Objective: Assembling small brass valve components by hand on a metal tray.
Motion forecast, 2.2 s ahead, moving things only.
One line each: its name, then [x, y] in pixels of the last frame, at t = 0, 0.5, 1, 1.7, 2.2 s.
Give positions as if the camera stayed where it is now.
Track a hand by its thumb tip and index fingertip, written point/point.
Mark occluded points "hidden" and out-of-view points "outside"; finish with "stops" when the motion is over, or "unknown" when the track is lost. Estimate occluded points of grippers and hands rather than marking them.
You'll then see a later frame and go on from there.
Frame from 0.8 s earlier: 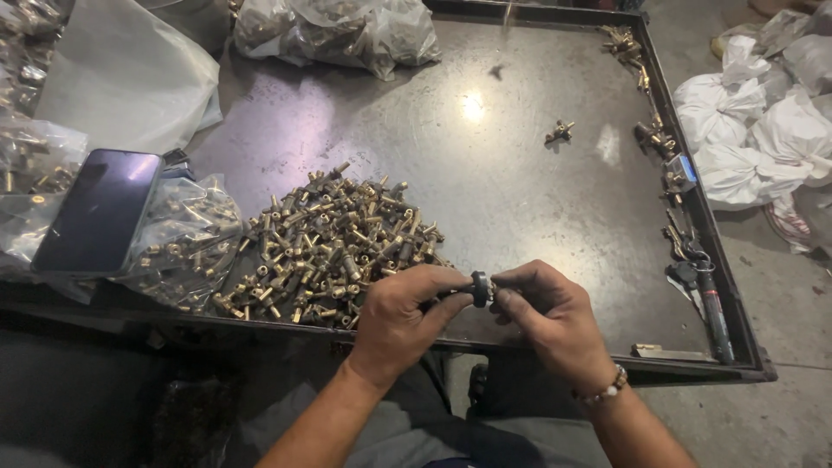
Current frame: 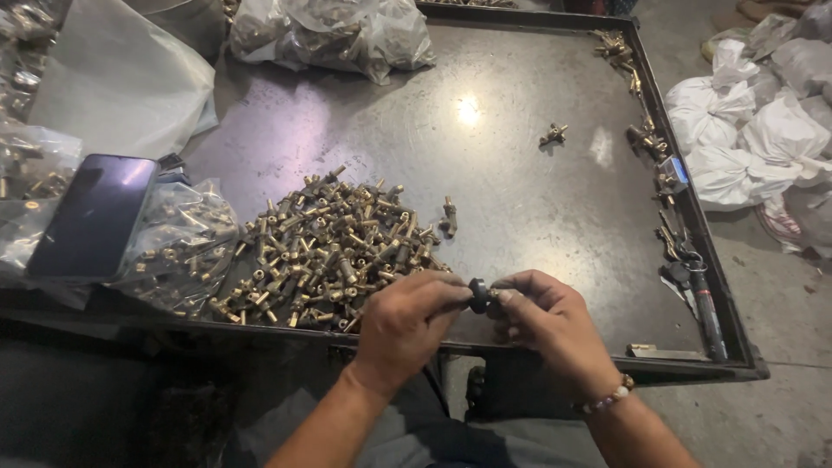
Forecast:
black round gauge tool: [477, 295] [468, 279] [461, 265] [471, 279] [468, 293]
small brass valve stem: [449, 216] [449, 216] [468, 214] [496, 277] [482, 292]
left hand: [462, 302]/[464, 292] [457, 291]/[451, 276] [452, 285]/[447, 265] [462, 288]/[461, 272] [455, 287]/[454, 261]
right hand: [506, 295]/[497, 291] [449, 197]/[466, 146] [469, 227]/[482, 222] [513, 290]/[506, 276] [500, 303]/[489, 289]

